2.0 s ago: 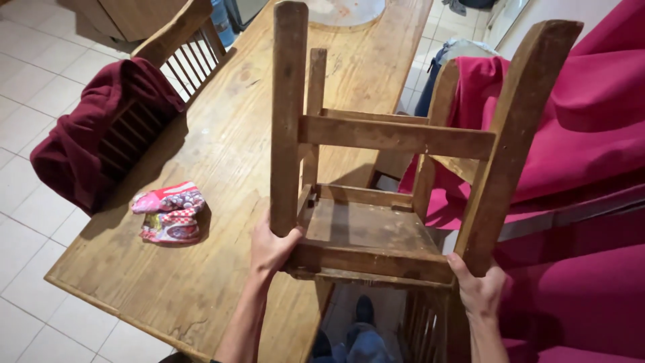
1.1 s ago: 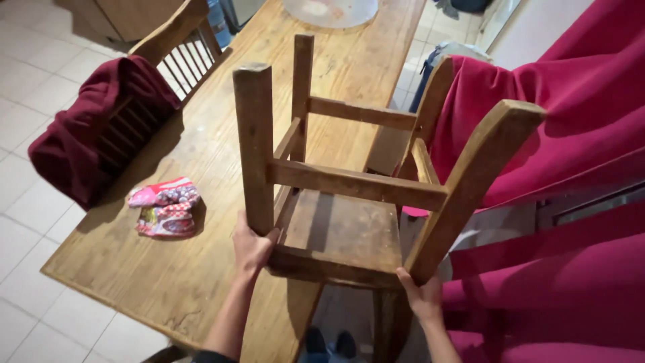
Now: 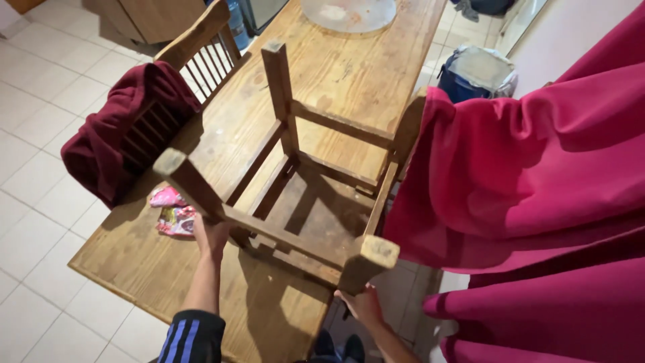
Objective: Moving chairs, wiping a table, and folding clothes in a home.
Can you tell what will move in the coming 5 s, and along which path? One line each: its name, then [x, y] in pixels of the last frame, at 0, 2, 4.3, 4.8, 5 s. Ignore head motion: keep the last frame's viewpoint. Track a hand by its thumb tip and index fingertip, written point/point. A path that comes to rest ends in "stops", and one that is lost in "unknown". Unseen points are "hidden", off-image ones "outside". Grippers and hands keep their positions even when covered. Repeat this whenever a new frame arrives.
pink patterned cloth: [173, 212] [173, 212] [170, 183] [96, 97] [214, 76]
left hand: [234, 221]/[220, 210] [411, 301]/[399, 281] [160, 197]/[163, 196] [81, 129]/[75, 115] [198, 118]/[196, 103]
right hand: [338, 291]/[345, 285] [442, 239]/[436, 240] [470, 173]/[463, 167] [295, 149]/[288, 130] [273, 142]/[285, 90]

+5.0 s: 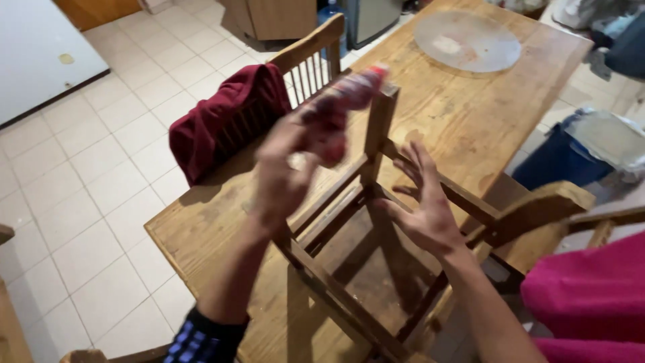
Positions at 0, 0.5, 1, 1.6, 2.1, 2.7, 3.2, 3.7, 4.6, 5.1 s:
pink patterned cloth: [338, 109] [540, 99] outside [566, 190] [543, 146] [548, 167] [486, 158] [476, 156] [483, 121] [445, 110]
left hand: [314, 154]/[317, 138] [464, 175]/[469, 138] [378, 262]/[376, 242] [379, 253]/[379, 235] [563, 108]/[551, 91] [460, 154]/[451, 147] [439, 142]/[423, 138] [438, 143]/[424, 141] [426, 169]/[407, 165] [413, 170]/[397, 162]
right hand: [380, 196]/[410, 143] [520, 135]/[549, 97] outside [558, 185]/[570, 166] [522, 154]/[522, 137] [523, 172]/[527, 151] [464, 208]/[443, 181] [475, 178]/[463, 169] [484, 156]/[470, 148] [435, 143]/[428, 133]

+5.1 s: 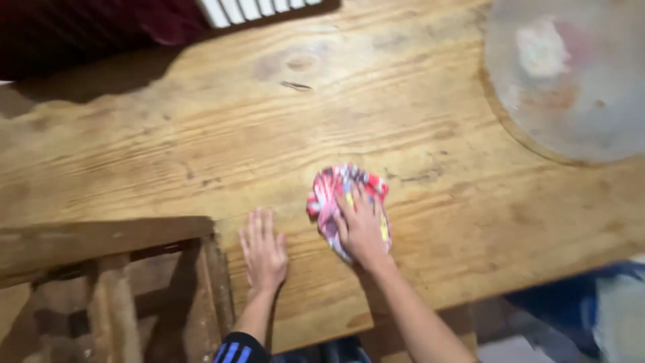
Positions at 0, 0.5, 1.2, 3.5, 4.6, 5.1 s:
pink patterned cloth: [347, 207] [518, 209] [315, 121] outside outside [579, 214]
left hand: [282, 235]/[268, 212] [286, 218]/[269, 194] [278, 180]/[265, 160] [278, 180]/[262, 156] [279, 186]/[263, 165] [280, 181]/[265, 158]
right hand: [337, 221]/[340, 199] [521, 219]/[525, 206] [310, 120]/[312, 102] outside outside [595, 233]/[602, 207]

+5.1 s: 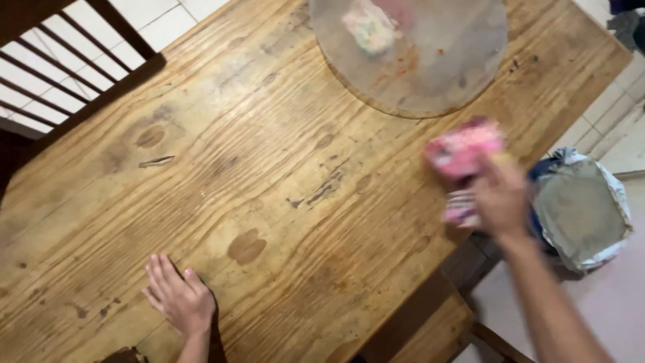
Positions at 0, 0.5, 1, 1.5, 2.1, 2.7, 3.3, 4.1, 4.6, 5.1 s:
pink patterned cloth: [466, 166] [282, 180] [133, 203] [179, 74] [426, 166] [272, 202] [200, 93] [256, 253] outside [310, 345]
left hand: [188, 269]/[161, 255] [187, 270]/[159, 256] [192, 271]/[161, 259] [200, 274]/[172, 262] [191, 274]/[160, 262] [194, 272]/[165, 259] [199, 270]/[168, 258] [186, 271]/[156, 257] [189, 285]/[168, 273] [219, 327]/[188, 320]
right hand: [485, 178]/[479, 153] [264, 229]/[262, 181] [132, 237]/[106, 202] [168, 97]/[168, 65] [356, 180]/[342, 157] [283, 231]/[276, 203] [193, 115]/[190, 89] unknown

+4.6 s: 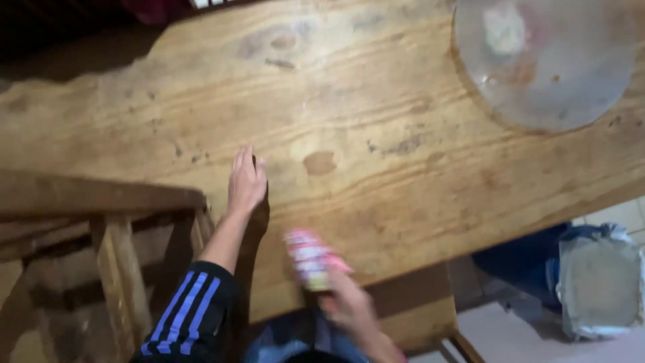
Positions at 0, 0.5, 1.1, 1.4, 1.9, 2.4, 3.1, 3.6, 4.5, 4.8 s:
pink patterned cloth: [314, 260] [331, 254] [543, 209] [628, 245] [454, 267] [360, 290] outside [357, 362] [460, 332] [437, 307]
left hand: [260, 160]/[247, 145] [266, 203]/[245, 187] [281, 209]/[260, 193] [289, 209]/[273, 196] [417, 257]/[401, 223] [342, 262]/[344, 249] outside [320, 331]/[313, 328] [422, 286]/[436, 271] [424, 286]/[435, 270]
right hand: [331, 303]/[332, 273] [331, 285]/[325, 264] [534, 226]/[538, 214] [631, 254]/[627, 253] [473, 261]/[462, 244] [382, 282]/[363, 271] [417, 361]/[410, 337] outside/[363, 357] [431, 332]/[439, 337] [414, 305]/[425, 307]

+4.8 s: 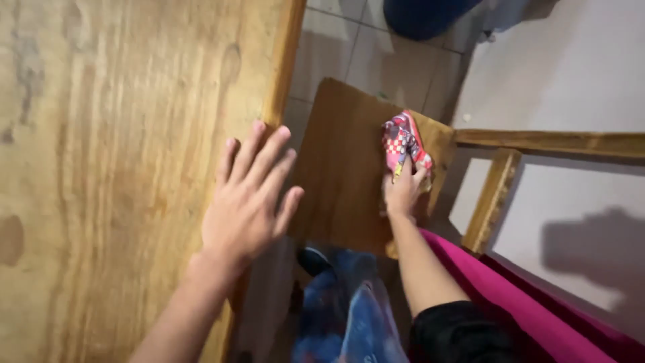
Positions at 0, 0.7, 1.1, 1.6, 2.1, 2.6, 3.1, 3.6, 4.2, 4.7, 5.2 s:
pink patterned cloth: [406, 146] [403, 198] [342, 215] [326, 246] [353, 353] outside outside outside stops
left hand: [300, 189]/[291, 152] [298, 188]/[290, 164] [300, 189]/[289, 166] [302, 201]/[294, 175] [338, 311]/[335, 283] outside/[271, 340] outside/[296, 348] outside/[256, 358] outside outside [233, 345]/[252, 330]
right hand: [395, 167]/[407, 155] [405, 212]/[411, 205] [327, 241]/[335, 219] [342, 245]/[333, 244] [360, 307]/[350, 312] [305, 333]/[294, 332] outside outside outside [628, 183]/[629, 168] outside

